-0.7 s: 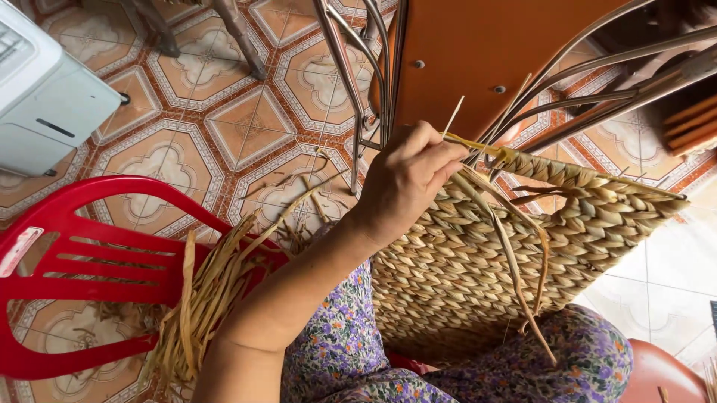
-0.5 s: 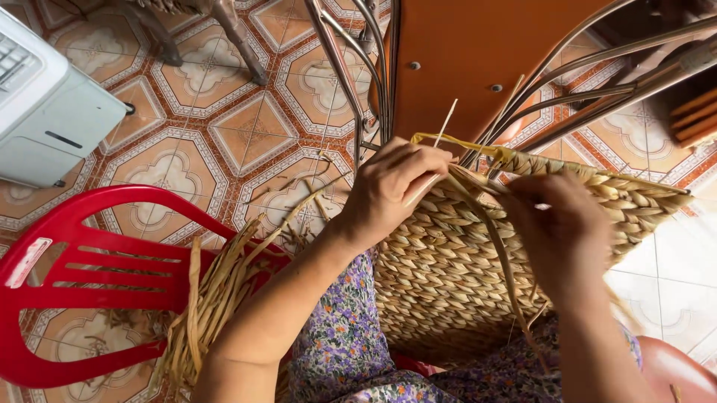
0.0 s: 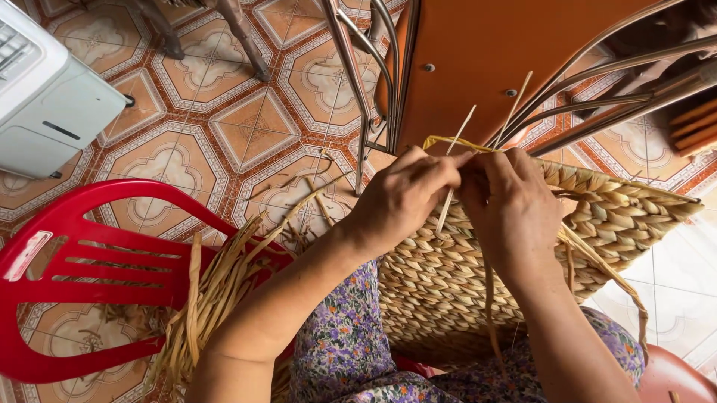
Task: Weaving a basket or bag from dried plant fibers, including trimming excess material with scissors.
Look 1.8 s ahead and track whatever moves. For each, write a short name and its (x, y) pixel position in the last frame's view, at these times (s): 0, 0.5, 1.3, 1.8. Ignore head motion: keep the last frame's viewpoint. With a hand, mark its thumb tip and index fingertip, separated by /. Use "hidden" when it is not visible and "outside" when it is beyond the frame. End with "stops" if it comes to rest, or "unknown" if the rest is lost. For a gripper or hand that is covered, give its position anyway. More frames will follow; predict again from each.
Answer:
dried fiber weaving strands: (555, 227) (505, 214) (510, 222) (502, 208)
left hand: (446, 187)/(450, 187) (470, 163)/(474, 166) (495, 176)/(505, 167) (497, 169)/(492, 153)
right hand: (462, 178)/(474, 165) (504, 230)/(498, 218) (535, 191)/(551, 181) (496, 225)/(513, 217)

